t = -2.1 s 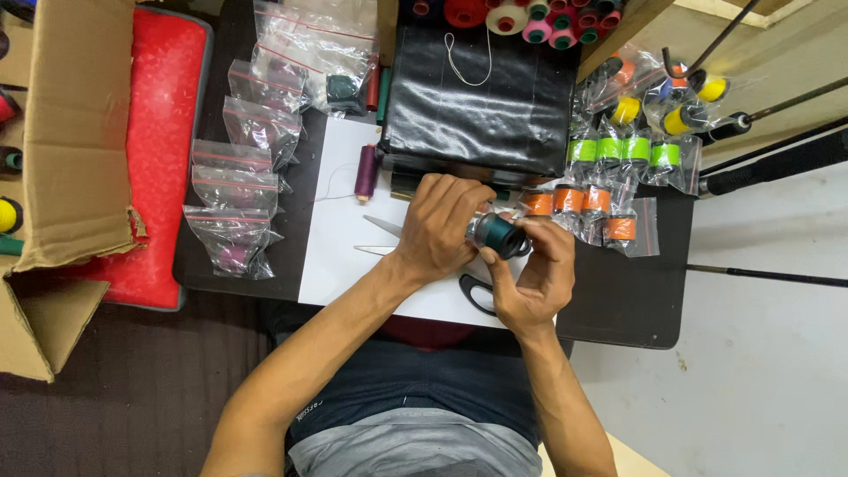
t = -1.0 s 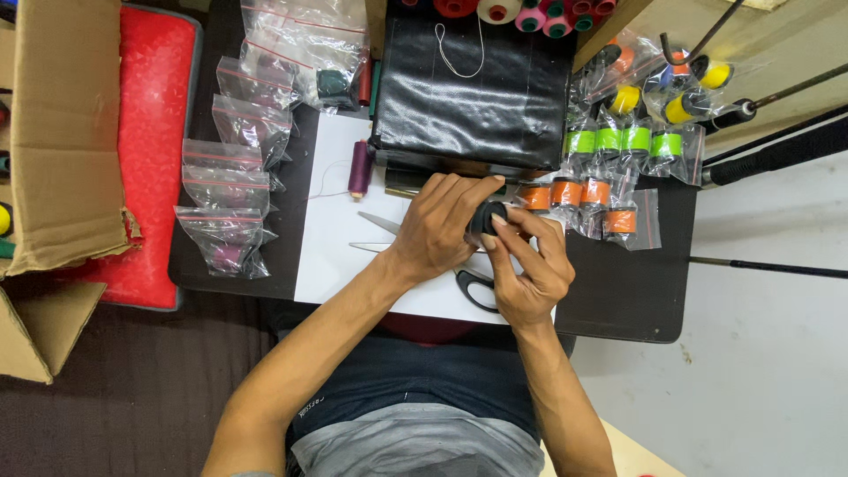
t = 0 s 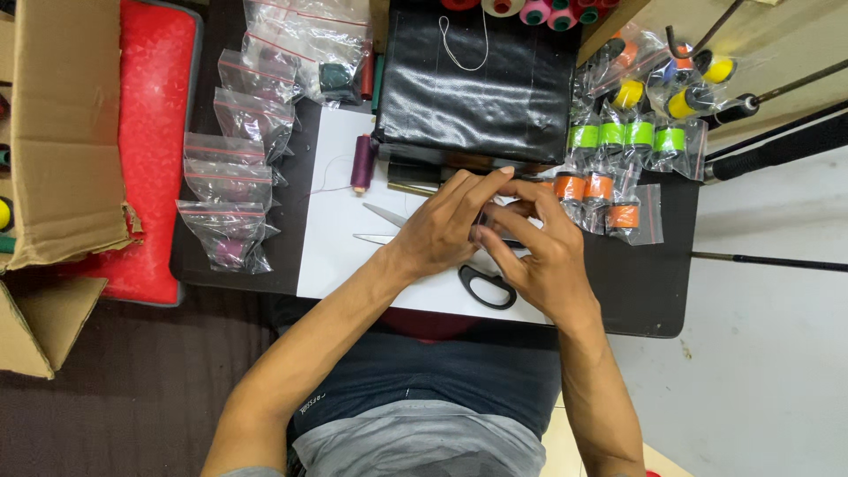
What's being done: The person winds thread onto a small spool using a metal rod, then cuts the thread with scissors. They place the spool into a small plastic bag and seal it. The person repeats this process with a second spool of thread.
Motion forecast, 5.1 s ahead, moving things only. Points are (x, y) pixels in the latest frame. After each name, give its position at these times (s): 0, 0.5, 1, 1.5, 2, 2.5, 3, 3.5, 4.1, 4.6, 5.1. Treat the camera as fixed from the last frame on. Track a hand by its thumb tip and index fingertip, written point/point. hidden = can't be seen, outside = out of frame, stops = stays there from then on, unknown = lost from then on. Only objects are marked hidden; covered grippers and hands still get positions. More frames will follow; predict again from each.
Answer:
dark green thread spool: hidden hidden hidden (499, 224) (495, 209) (479, 208) (480, 164) (493, 165) (488, 191) (488, 199) (480, 201)
small clear zip bag: (485, 225) (489, 239) (490, 221) (504, 204) (504, 186) (483, 186) (496, 142) (511, 137) (494, 176) (494, 187) (494, 186)
left hand: (506, 217)/(511, 171) (502, 221)/(519, 181) (508, 241)/(503, 171) (497, 202)/(509, 190) (494, 193)/(501, 181) (480, 190)/(476, 159) (483, 110)/(490, 104) (501, 97)/(506, 95) (498, 146)/(503, 153) (499, 157)/(504, 164) (493, 152)/(495, 158)
right hand: (479, 224)/(483, 208) (498, 212)/(491, 216) (488, 244)/(483, 216) (521, 198)/(512, 195) (529, 172)/(540, 120) (504, 158)/(512, 123) (541, 116)/(548, 87) (561, 112)/(574, 81) (506, 159)/(510, 151) (506, 164)/(503, 164) (512, 162)/(513, 169)

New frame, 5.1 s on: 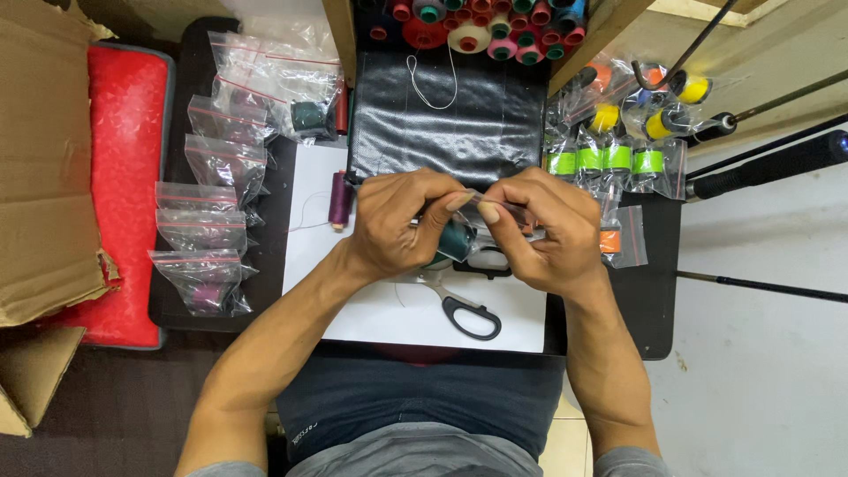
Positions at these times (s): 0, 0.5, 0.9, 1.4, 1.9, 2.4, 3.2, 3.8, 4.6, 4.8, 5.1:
dark green thread spool: (453, 241) (459, 246) (455, 245) (453, 244) (472, 218) (463, 228) (436, 339) (646, 254) (359, 214) (320, 170) (318, 139)
small clear zip bag: (466, 225) (469, 225) (470, 229) (471, 223) (483, 207) (475, 218) (437, 334) (657, 254) (363, 205) (319, 161) (316, 128)
left hand: (463, 192)/(466, 197) (459, 186)/(461, 200) (472, 195)/(469, 206) (464, 187)/(470, 182) (468, 217)/(473, 173) (451, 248)/(447, 205) (392, 347)/(397, 333) (441, 356)/(443, 358) (428, 321)/(429, 339) stops
right hand: (484, 201)/(486, 206) (498, 202)/(508, 215) (498, 209)/(522, 219) (523, 222)/(538, 188) (499, 201)/(502, 205) (481, 223)/(484, 215) (436, 358)/(422, 344) (693, 270)/(665, 249) (349, 226)/(340, 212) (319, 161)/(320, 173) (339, 125)/(330, 130)

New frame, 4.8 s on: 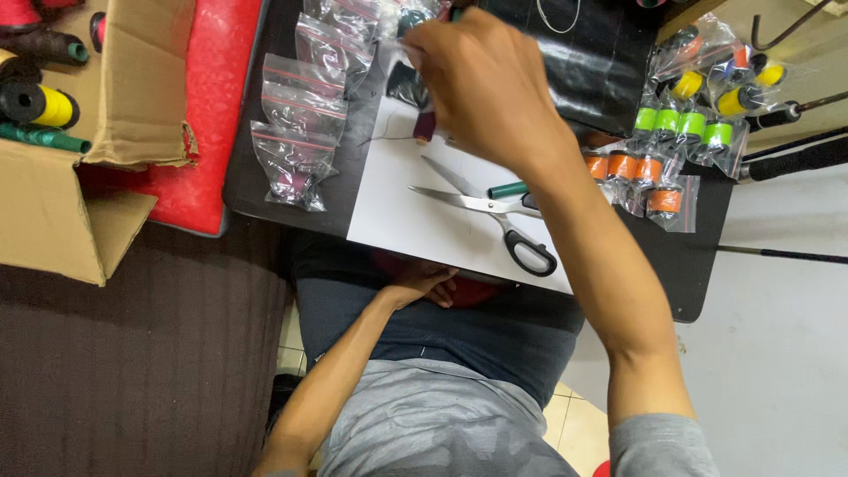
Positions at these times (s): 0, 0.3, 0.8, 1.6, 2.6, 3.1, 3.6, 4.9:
dark green thread spool: (407, 83) (395, 61) (405, 56) stops
small clear zip bag: (408, 74) (395, 49) (408, 38) stops
black thread spool: hidden hidden hidden hidden hidden hidden (92, 74) (606, 143)
left hand: (458, 269)/(454, 288) (458, 266)/(454, 287) (458, 268)/(454, 286) (349, 292)/(354, 285) unknown
right hand: (441, 55)/(439, 68) (438, 39)/(430, 41) (415, 24)/outside (660, 250)/(586, 240) (624, 230)/(588, 238) (621, 227)/(583, 239) (618, 230)/(580, 240) (623, 152)/(612, 107)

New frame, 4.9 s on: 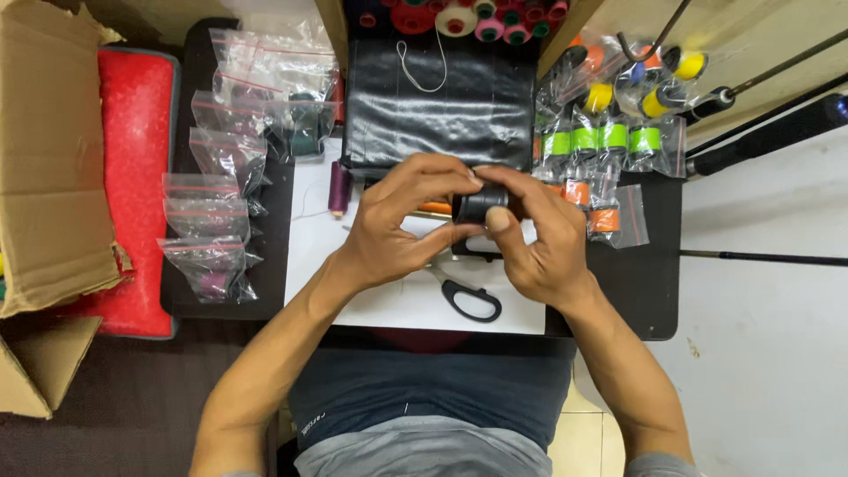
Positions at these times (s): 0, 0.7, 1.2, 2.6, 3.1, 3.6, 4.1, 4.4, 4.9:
black thread spool: (480, 205) (476, 218) (476, 219) (296, 144) (356, 120) (392, 247) (430, 296) (387, 332) (350, 339)
left hand: (482, 226)/(478, 181) (465, 230)/(466, 196) (464, 233)/(466, 194) (267, 132)/(302, 123) (336, 77)/(380, 108) (378, 218)/(416, 228) (421, 271)/(455, 280) (375, 308)/(411, 315) (331, 318)/(368, 317)
right hand: (494, 213)/(486, 164) (489, 244)/(491, 198) (486, 243)/(490, 200) (510, 216)/(497, 173) (506, 215)/(489, 174) (493, 215)/(476, 181) (438, 236)/(419, 246) (461, 203)/(454, 227) (467, 205)/(453, 230)

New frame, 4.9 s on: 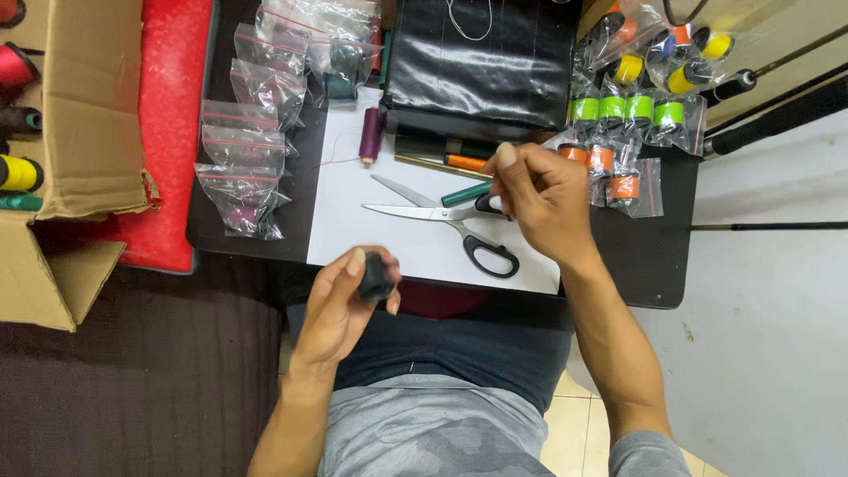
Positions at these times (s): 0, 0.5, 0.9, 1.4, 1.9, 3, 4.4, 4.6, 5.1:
black thread spool: (374, 277) (414, 218) (446, 231) (457, 257) (465, 268) (465, 282) (416, 210) (416, 204) (420, 203)
left hand: (358, 253)/(392, 258) (414, 223)/(418, 192) (427, 237)/(445, 201) (461, 279)/(459, 225) (460, 280)/(461, 233) (469, 296)/(469, 257) (396, 218)/(412, 192) (398, 211)/(408, 184) (427, 213)/(410, 184)
right hand: (503, 148)/(486, 174) (477, 229)/(471, 256) (493, 248)/(486, 278) (496, 208)/(487, 241) (502, 189)/(489, 223) (485, 205)/(476, 230) (450, 234)/(440, 213) (441, 236)/(429, 231) (451, 243)/(444, 248)

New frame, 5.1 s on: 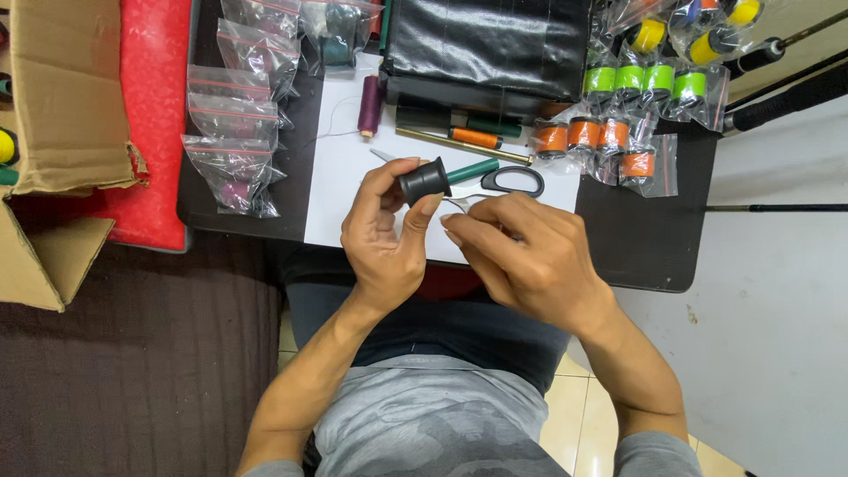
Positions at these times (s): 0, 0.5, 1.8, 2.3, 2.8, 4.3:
black thread spool: (424, 182) (450, 199) (457, 224) (466, 242) (467, 258) (428, 226)
left hand: (431, 193)/(413, 161) (459, 230)/(438, 180) (462, 238)/(449, 203) (463, 262)/(464, 225) (463, 275)/(466, 241) (426, 247)/(423, 205)
right hand: (457, 225)/(449, 231) (473, 221)/(461, 225) (463, 203)/(461, 186) (486, 216)/(471, 198) (493, 210)/(474, 199) (468, 190)/(461, 169)

